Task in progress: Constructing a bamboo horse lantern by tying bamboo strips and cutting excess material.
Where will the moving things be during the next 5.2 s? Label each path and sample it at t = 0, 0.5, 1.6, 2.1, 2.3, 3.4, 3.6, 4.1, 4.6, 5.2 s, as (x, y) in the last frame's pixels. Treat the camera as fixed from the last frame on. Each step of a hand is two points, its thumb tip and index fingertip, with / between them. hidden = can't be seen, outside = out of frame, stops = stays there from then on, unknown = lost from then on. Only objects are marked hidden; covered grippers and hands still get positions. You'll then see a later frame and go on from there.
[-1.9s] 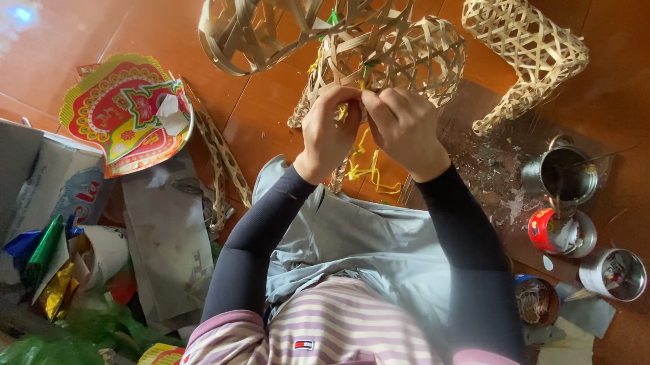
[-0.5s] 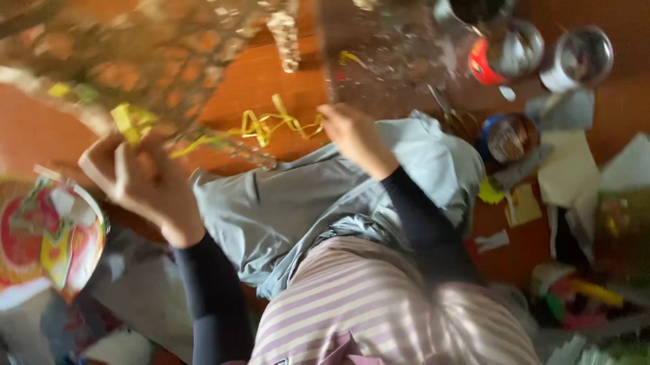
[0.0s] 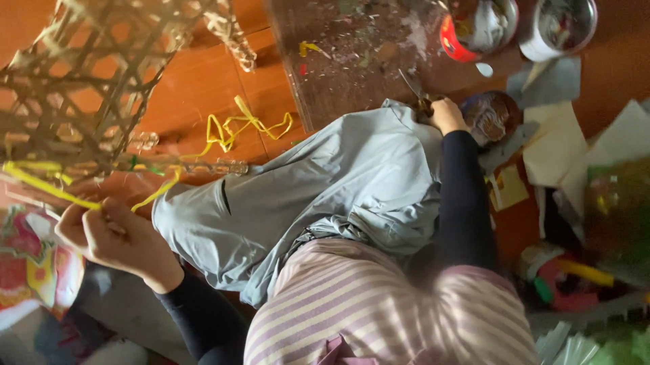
four-legged woven bamboo horse frame: (91, 86) (39, 139) (39, 139) (39, 139) (39, 139) (55, 113) (13, 139) (9, 139) (7, 130) outside
yellow-handled scissors: (419, 97) (381, 92) (297, 134) (291, 210) stops
long yellow tying ribbon: (208, 142) (179, 188) (198, 199) (223, 190) (215, 187) (182, 112) (138, 142) (197, 171) (166, 149) (158, 178)
left hand: (103, 201)/(115, 227) (131, 228)/(128, 232) (179, 226)/(183, 220) (239, 206)/(243, 204) (240, 207)/(247, 202) (191, 140)/(167, 140) (97, 156)/(82, 150) (49, 106)/(56, 95) (65, 107)/(47, 106) (77, 134)/(58, 135)
right hand: (427, 114)/(431, 110) (390, 106)/(392, 76) (334, 117)/(324, 110) (284, 149)/(278, 150) (235, 196)/(229, 199) (219, 110)/(214, 107) (199, 141)/(199, 144) (70, 65)/(74, 72) (74, 83)/(74, 94) (91, 110)/(96, 112)

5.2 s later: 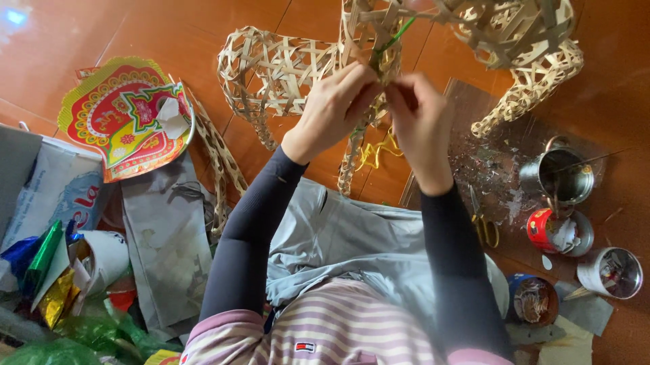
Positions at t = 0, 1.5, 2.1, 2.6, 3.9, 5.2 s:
four-legged woven bamboo horse frame: (320, 63) (325, 68) (328, 72) (328, 67) (322, 72) (309, 89)
long yellow tying ribbon: (378, 150) (370, 156) (372, 157) (380, 144) (375, 150) (351, 175)
left hand: (375, 95)/(371, 88) (353, 100)/(353, 98) (374, 105)/(372, 99) (383, 99)/(381, 90) (369, 95)/(368, 69) (305, 166)/(298, 170)
right hand: (390, 90)/(390, 93) (397, 75)/(400, 80) (399, 88)/(404, 90) (383, 99)/(391, 99) (386, 96)/(385, 93) (484, 231)/(493, 227)

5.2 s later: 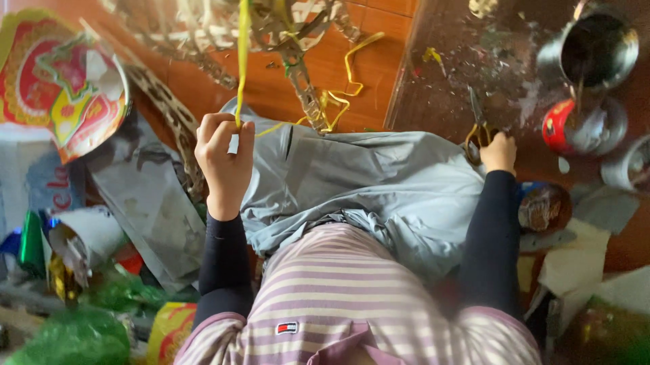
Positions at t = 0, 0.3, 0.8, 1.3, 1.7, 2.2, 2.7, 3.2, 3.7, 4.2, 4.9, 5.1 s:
four-legged woven bamboo horse frame: (244, 22) (244, 22) (244, 22) (244, 22) (244, 22) (244, 22) outside outside outside outside outside outside
yellow-handled scissors: (478, 127) (467, 115) (361, 106) (335, 63) (348, 156) (538, 210) hidden hidden hidden hidden hidden hidden
long yellow tying ribbon: (320, 114) (293, 128) (275, 157) (290, 158) (327, 172) (497, 179) (452, 166) stops
left hand: (250, 124)/(242, 130) (246, 149)/(237, 153) (271, 191)/(265, 191) (307, 196)/(301, 195) (343, 176)/(339, 175) (298, 121)/(282, 111) (275, 92)/(264, 65) (207, 54)/(195, 31) (223, 118)/(223, 122) (217, 109)/(220, 114) (218, 112)/(218, 117) (210, 115)/(211, 115)
right hand: (480, 145)/(490, 138) (466, 133)/(483, 122) (387, 136)/(347, 116) (365, 94)/(329, 81) (355, 182)/(347, 153) (521, 220)/(536, 216) (504, 244)/(509, 236) (412, 119)/(416, 104) (273, 38)/(268, 29) outside (256, 123)/(254, 103) (267, 182)/(255, 162)

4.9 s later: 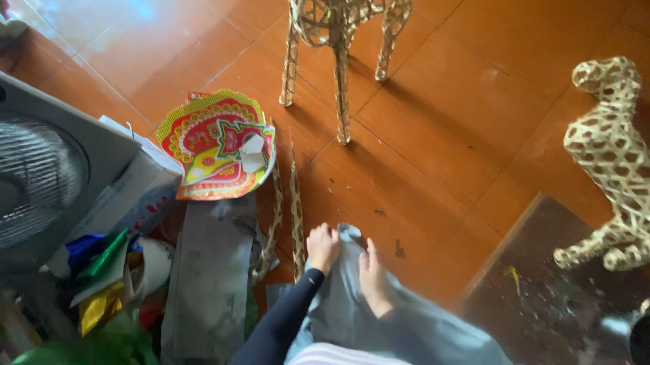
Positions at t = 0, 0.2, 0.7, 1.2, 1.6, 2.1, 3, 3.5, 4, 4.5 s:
two-legged woven bamboo horse frame: (614, 167) (614, 167) (614, 167) (614, 167) (614, 167) (605, 191) (491, 205) (459, 184) (446, 147) (514, 186)
left hand: (335, 227)/(331, 229) (328, 226)/(327, 225) (311, 216)/(312, 208) (411, 274)/(408, 238) unknown
right hand: (359, 252)/(366, 236) (346, 312)/(348, 289) outside (534, 288)/(538, 271) outside/(640, 258) (622, 268)/(606, 264) outside/(564, 361) outside/(549, 343) (542, 301)/(536, 283) (570, 351)/(537, 261)

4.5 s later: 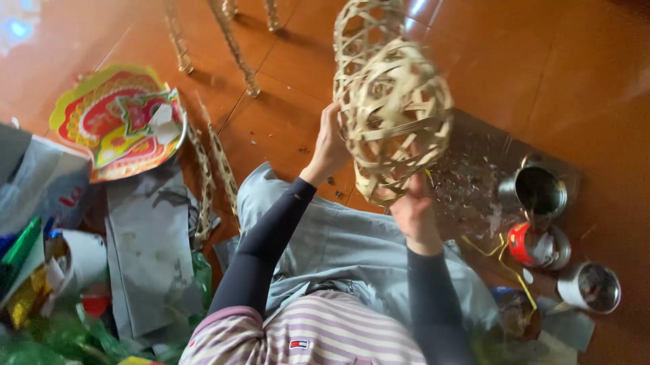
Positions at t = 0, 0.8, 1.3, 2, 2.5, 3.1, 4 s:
two-legged woven bamboo horse frame: (381, 91) (401, 83) (361, 85) (363, 104) (338, 93) (342, 121) (336, 153)
left hand: (369, 141)/(344, 102) (362, 129)/(359, 99) (344, 130)/(317, 95) (292, 145)/(258, 103) (292, 148)/(268, 111) (288, 164)/(272, 134) (282, 208)/(282, 194)
right hand: (430, 200)/(404, 145) (424, 135)/(383, 109) (373, 134)/(359, 102) (417, 171)/(440, 144) (442, 159)/(475, 142) (397, 156)/(407, 146) (391, 159)/(393, 162)

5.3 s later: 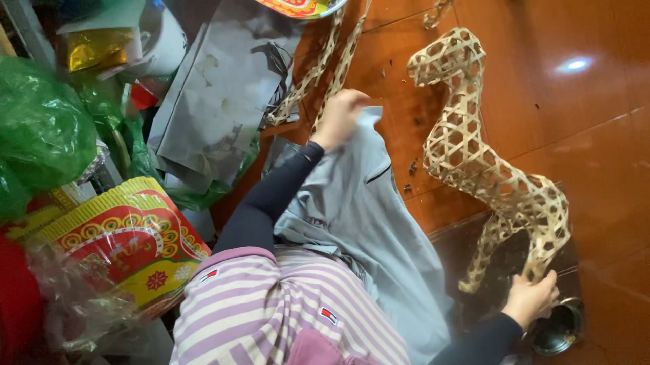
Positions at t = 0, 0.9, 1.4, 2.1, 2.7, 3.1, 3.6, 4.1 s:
narrow woven bamboo leg piece: (317, 69) (405, 142) (408, 152) (408, 157) (405, 147) (435, 177) (453, 205) (418, 185)
left hand: (364, 108)/(366, 99) (388, 221)/(401, 201) (452, 163)/(466, 132) (469, 186)/(478, 145) (464, 179)/(475, 189) (463, 201)/(475, 194) (460, 251)/(453, 248) (439, 243)/(433, 245)
right hand: (515, 272)/(549, 270) (410, 208)/(404, 188) (418, 245)/(424, 222) (403, 233)/(415, 222) (400, 241)/(419, 224) (406, 269)/(444, 261) (401, 278)/(450, 283) (441, 302)/(450, 303)

